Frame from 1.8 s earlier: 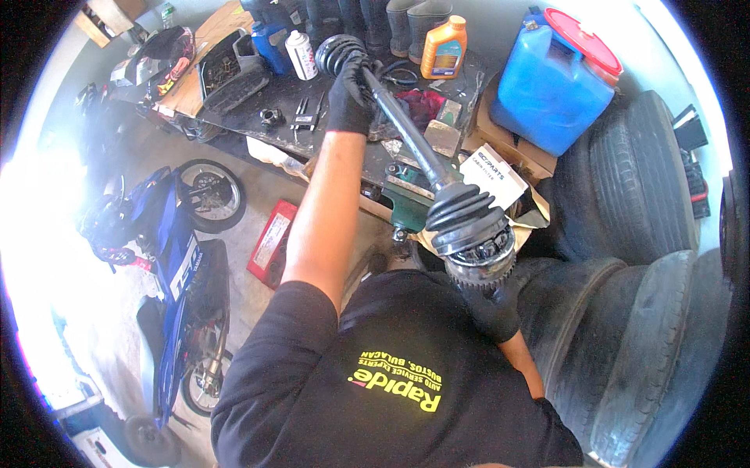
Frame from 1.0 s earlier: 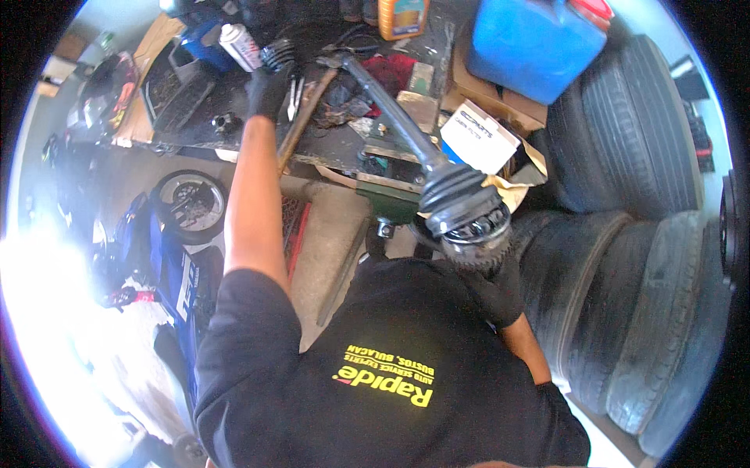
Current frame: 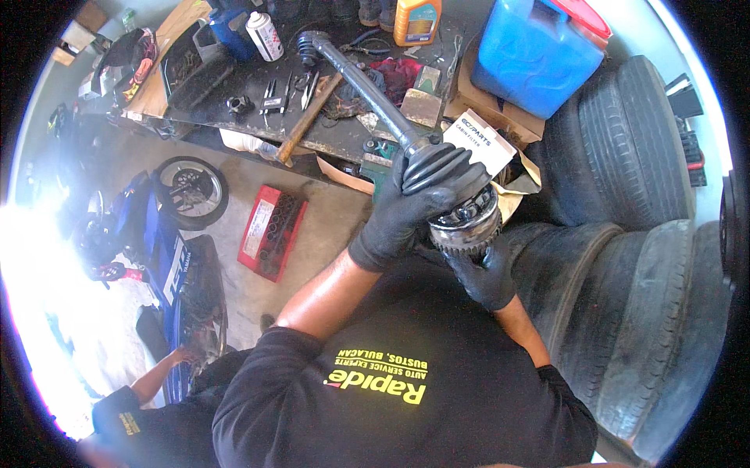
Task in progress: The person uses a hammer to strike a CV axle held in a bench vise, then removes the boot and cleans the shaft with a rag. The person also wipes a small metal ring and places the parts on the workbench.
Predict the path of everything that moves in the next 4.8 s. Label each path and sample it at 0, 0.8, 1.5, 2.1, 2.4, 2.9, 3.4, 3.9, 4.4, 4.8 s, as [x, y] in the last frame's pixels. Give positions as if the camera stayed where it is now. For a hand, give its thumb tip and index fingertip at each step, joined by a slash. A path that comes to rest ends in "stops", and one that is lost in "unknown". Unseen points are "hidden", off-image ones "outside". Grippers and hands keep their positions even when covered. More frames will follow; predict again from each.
CV axle with joint and boot: [420, 150] [413, 144] [383, 140] [399, 156] [417, 138] [400, 79] [320, 48] [296, 40] [283, 39] [248, 51]
left hand: [448, 193]/[441, 142] [390, 120]/[428, 113] [375, 137]/[406, 125] [312, 88]/[339, 81] [331, 106]/[361, 102] [359, 91]/[373, 88] [344, 92]/[309, 62] [362, 49]/[356, 37] [359, 58]/[356, 23] [346, 54]/[235, 32]
right hand: [448, 252]/[450, 232] [436, 244]/[439, 223] [438, 247]/[444, 222] [499, 246]/[502, 208] [556, 185]/[546, 140] [529, 4]/outside outside outside outside outside

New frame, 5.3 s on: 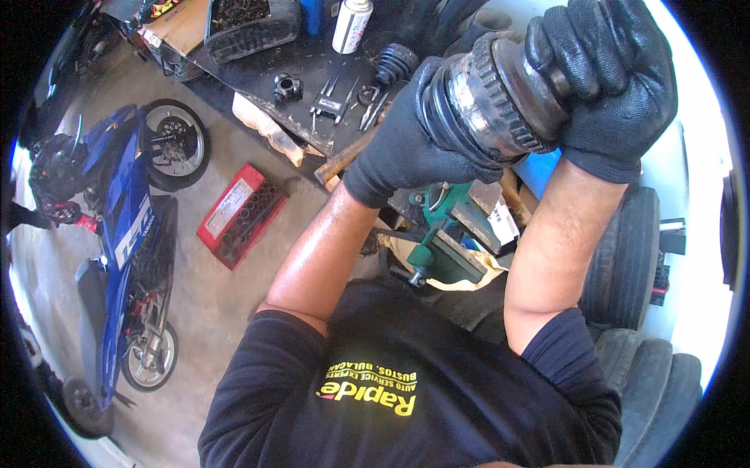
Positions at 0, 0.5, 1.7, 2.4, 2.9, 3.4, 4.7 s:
CV axle with joint and boot: [463, 108] [469, 113] [475, 133] [437, 137] [444, 105] [475, 112] [461, 93]
left hand: [488, 178]/[478, 66] [484, 170]/[461, 82] [486, 172]/[441, 104] [466, 193]/[431, 74] [471, 144]/[455, 86] [492, 146]/[501, 122] [461, 113]/[468, 86]

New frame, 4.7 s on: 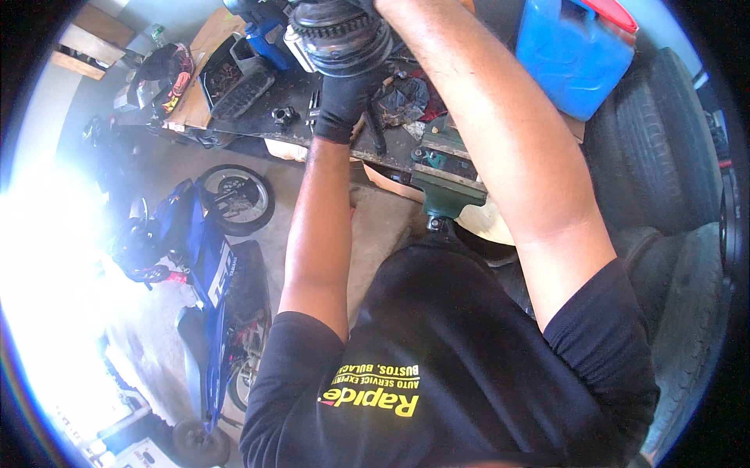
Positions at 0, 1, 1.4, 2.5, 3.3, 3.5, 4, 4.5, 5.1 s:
CV axle with joint and boot: [346, 53] [371, 85] [364, 89] [348, 52] [351, 54] [347, 63] [341, 71] [333, 65] [330, 66]
left hand: [381, 64]/[378, 41] [439, 84]/[441, 38] [425, 112]/[399, 66] [368, 93]/[344, 7] [393, 87]/[376, 31] [395, 95]/[368, 35] [375, 101]/[379, 45] [404, 99]/[362, 46] [387, 111]/[377, 44]

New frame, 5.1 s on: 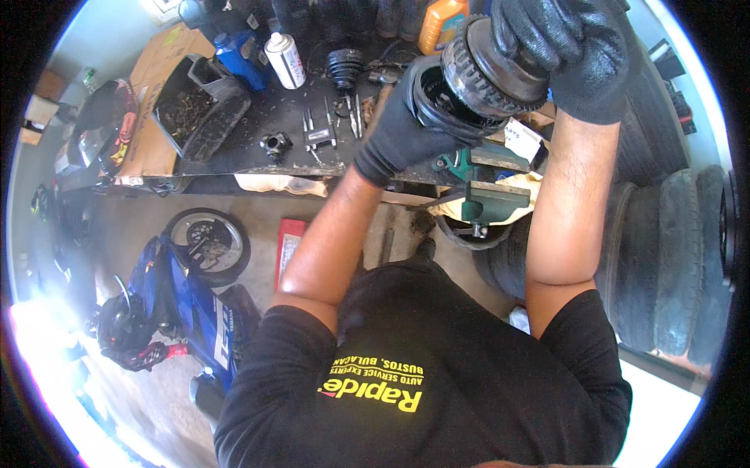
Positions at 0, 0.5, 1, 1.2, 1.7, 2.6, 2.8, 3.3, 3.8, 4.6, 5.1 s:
CV axle with joint and boot: [459, 94] [453, 101] [431, 102] [435, 108] [436, 85] [453, 92] [457, 83] [457, 83] [452, 92] [440, 73] [459, 84]
left hand: [475, 138]/[457, 63] [480, 122]/[433, 66] [450, 142]/[419, 56] [470, 141]/[406, 44] [481, 116]/[460, 54] [482, 130]/[451, 78] [472, 133]/[458, 67] [482, 125]/[442, 67] [462, 132]/[442, 54] [444, 106]/[436, 73] [433, 126]/[431, 107]

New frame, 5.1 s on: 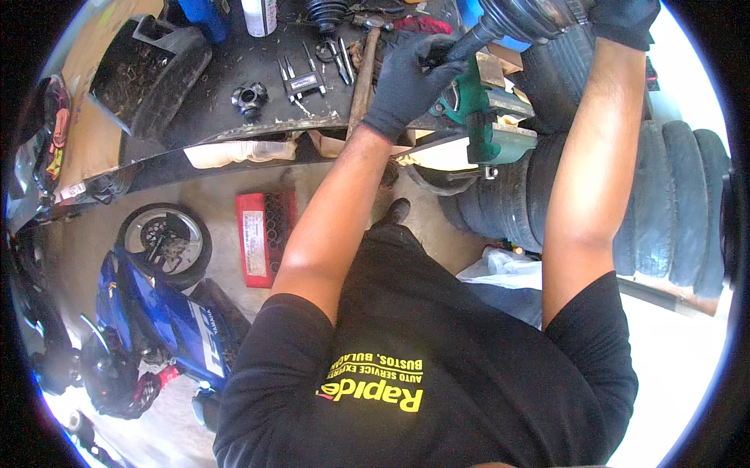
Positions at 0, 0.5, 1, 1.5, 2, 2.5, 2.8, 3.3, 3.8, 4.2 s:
CV axle with joint and boot: [490, 29] [503, 37] [529, 80] [528, 109] [517, 101] [515, 122] [509, 120] [507, 121] stops
left hand: [459, 67]/[455, 49] [264, 189]/[261, 182] [214, 172]/[284, 138] [376, 141]/[361, 115] [418, 102]/[403, 98] [414, 116]/[405, 107] [415, 120]/[406, 103] [393, 115]/[385, 100] stops

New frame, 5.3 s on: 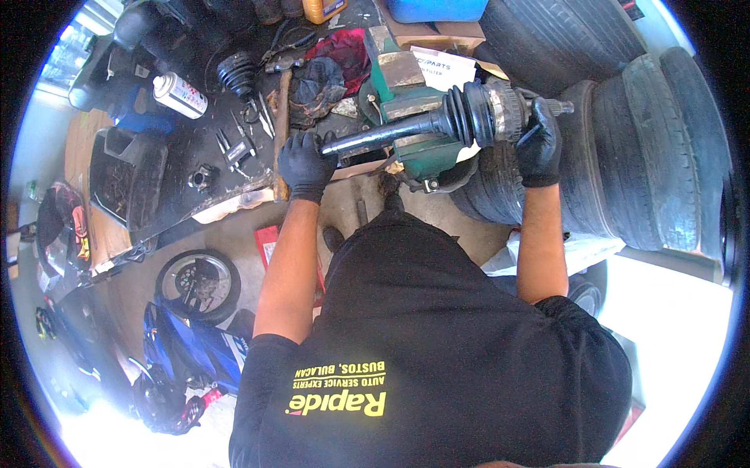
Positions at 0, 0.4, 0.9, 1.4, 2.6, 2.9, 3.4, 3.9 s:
CV axle with joint and boot: [436, 122] [435, 121] [436, 121] [398, 73] [272, 43] [277, 44] [316, 47] [341, 61]
left hand: [330, 144]/[315, 140] [330, 148]/[315, 139] [329, 142]/[317, 142] [356, 128]/[346, 126] [345, 45]/[301, 13] [331, 48]/[316, 30] [366, 50]/[342, 36] [391, 71]/[363, 42]
right hand: [542, 106]/[520, 91] [540, 104]/[517, 91] [576, 80]/[569, 113] unknown

